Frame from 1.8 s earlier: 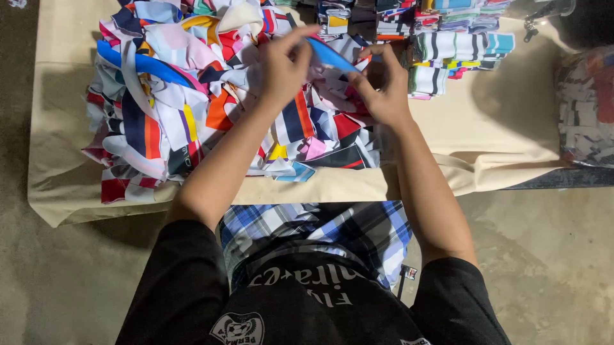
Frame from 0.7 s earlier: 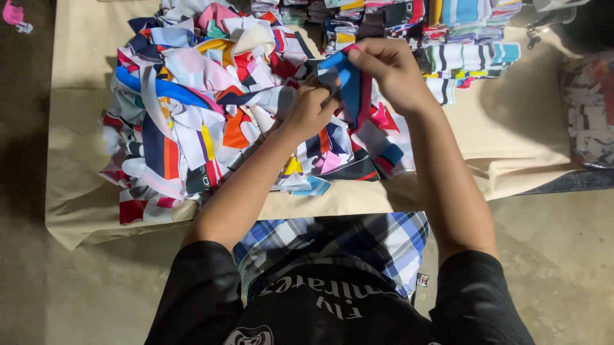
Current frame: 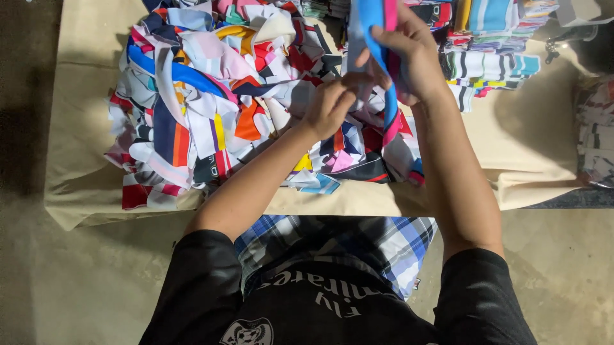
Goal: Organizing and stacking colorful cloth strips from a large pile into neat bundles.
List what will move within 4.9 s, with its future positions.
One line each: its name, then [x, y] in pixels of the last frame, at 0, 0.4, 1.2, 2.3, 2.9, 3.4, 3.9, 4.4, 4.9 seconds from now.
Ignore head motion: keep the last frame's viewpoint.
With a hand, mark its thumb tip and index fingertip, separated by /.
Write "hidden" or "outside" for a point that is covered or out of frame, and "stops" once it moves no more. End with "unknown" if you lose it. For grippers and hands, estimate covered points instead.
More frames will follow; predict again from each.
blue, pink and white cloth strip: [384, 58] [343, 74] [344, 76] [368, 91] [367, 94] [361, 92] [342, 85] [374, 103] [441, 82]
left hand: [351, 94]/[364, 81] [341, 72]/[335, 92] [325, 63]/[320, 68] [355, 99]/[357, 102] [360, 92]/[353, 112] [343, 77]/[347, 89] [316, 60]/[327, 71] [314, 58]/[326, 71] [349, 82]/[341, 101]
right hand: [375, 35]/[366, 6] [342, 85]/[335, 49] [353, 84]/[359, 95] [366, 67]/[361, 60] [357, 72]/[356, 60] [360, 62]/[357, 74] [352, 106]/[347, 80] [419, 144]/[417, 143] [465, 58]/[463, 24]

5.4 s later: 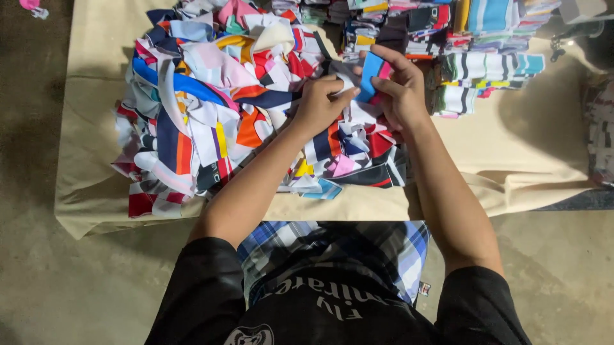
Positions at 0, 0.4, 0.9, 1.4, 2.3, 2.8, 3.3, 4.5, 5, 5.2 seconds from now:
blue, pink and white cloth strip: [371, 79] [370, 74] [367, 71] [365, 75] [363, 89] [362, 85] [368, 86] [356, 89] [349, 90] [348, 89]
left hand: [355, 93]/[337, 101] [346, 95]/[340, 47] [362, 101]/[350, 98] [343, 89]/[353, 80] [352, 95]/[352, 87] [350, 83]/[349, 89] [349, 83]/[346, 86] [345, 80]/[341, 97] [340, 77]/[347, 80] [342, 78]/[346, 80]
right hand: [375, 84]/[374, 50] [400, 56]/[379, 32] [415, 46]/[373, 31] [389, 60]/[379, 71] [371, 91]/[372, 91] [362, 86]/[363, 84] [377, 88]/[368, 66] [344, 98]/[359, 97] [351, 77]/[358, 99] [343, 84]/[355, 110]

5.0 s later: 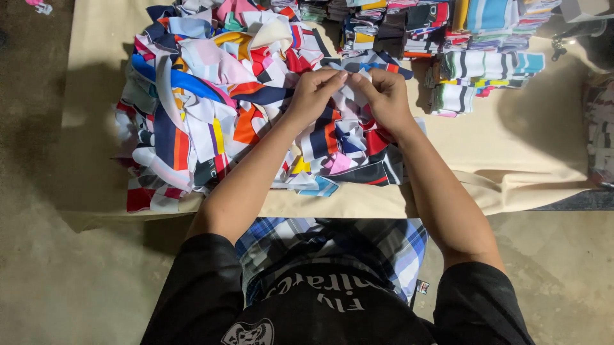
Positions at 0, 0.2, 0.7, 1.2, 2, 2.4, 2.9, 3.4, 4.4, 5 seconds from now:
blue, pink and white cloth strip: [353, 88] [353, 87] [356, 93] [356, 87] [343, 84] [354, 94] [383, 84] [363, 85] [382, 103] [392, 76]
left hand: [345, 75]/[352, 78] [346, 77]/[350, 78] [350, 85]/[355, 83] [343, 72]/[346, 77] [316, 53]/[317, 46] [300, 43]/[298, 34] [338, 80]/[347, 58] [323, 69]/[334, 59] [354, 118]/[361, 117] [356, 118]/[371, 104]
right hand: [356, 76]/[362, 98] [348, 82]/[359, 108] [360, 72]/[362, 102] [354, 87]/[358, 92] [354, 113]/[350, 101] [381, 127]/[384, 132] [384, 88]/[383, 86] [375, 87]/[377, 93] [381, 93]/[378, 93] [401, 67]/[405, 61]

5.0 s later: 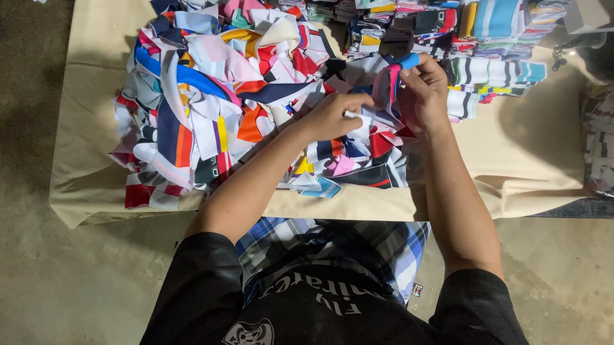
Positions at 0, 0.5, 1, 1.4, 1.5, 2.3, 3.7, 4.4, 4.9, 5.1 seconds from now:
blue, pink and white cloth strip: [393, 81] [366, 101] [393, 90] [376, 83] [373, 87] [373, 80] [362, 82] [361, 95] [360, 88] [359, 86]
left hand: [357, 122]/[371, 108] [346, 93]/[361, 92] [333, 82]/[346, 82] [350, 93]/[356, 84] [355, 106]/[359, 64] [351, 90]/[355, 82] [367, 112]/[363, 105] [341, 80]/[355, 89] [343, 78]/[350, 77] [348, 81]/[349, 81]
right hand: [402, 73]/[407, 68] [384, 96]/[379, 80] [417, 52]/[414, 62] [386, 70]/[384, 67] [380, 71]/[379, 67] [394, 76]/[387, 78] [374, 80]/[368, 62] [373, 98]/[366, 78] [372, 98]/[363, 81] [365, 83]/[361, 71]

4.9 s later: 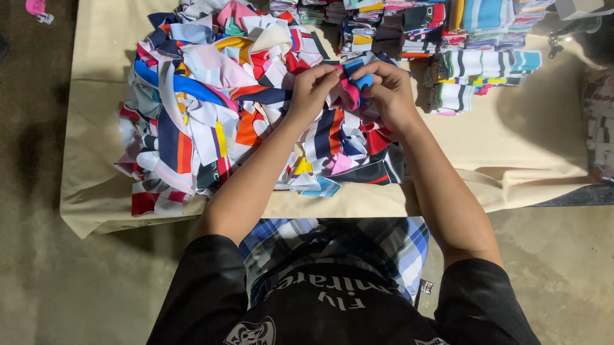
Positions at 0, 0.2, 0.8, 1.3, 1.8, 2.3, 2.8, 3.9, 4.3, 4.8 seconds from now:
blue, pink and white cloth strip: [354, 84] [353, 82] [380, 68] [365, 75] [362, 75] [362, 76] [361, 76] [360, 77] [349, 93] [340, 76]
left hand: [337, 76]/[344, 74] [342, 78]/[343, 78] [343, 78]/[348, 71] [341, 76]/[346, 67] [337, 78]/[342, 68] [340, 79]/[341, 71] [339, 77]/[344, 72] [338, 78]/[343, 72] [344, 87]/[346, 77] [341, 84]/[346, 72]
right hand: [367, 94]/[356, 78] [359, 80]/[354, 68] [401, 51]/[400, 62] [376, 77]/[383, 72] [373, 77]/[381, 72] [374, 77]/[381, 71] [372, 77]/[379, 72] [371, 78]/[378, 72] [361, 81]/[368, 102] [346, 109]/[340, 87]

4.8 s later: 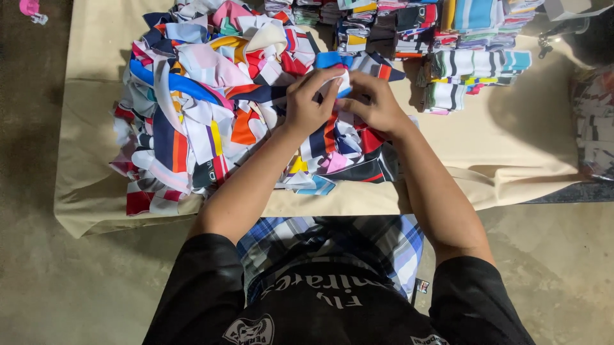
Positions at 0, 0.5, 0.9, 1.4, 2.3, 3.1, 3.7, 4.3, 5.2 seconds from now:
blue, pink and white cloth strip: [336, 75] [338, 82] [331, 76] [331, 79] [337, 87] stops
left hand: [337, 82]/[341, 71] [317, 67]/[316, 56] [305, 60]/[306, 49] [306, 61]/[306, 53] [325, 73]/[326, 64] stops
right hand: [341, 108]/[335, 86] [346, 97]/[351, 102] [343, 93]/[347, 75] [347, 78]/[349, 76] [340, 91]/[341, 69] [342, 89]/[343, 78] [352, 80]/[352, 71] stops

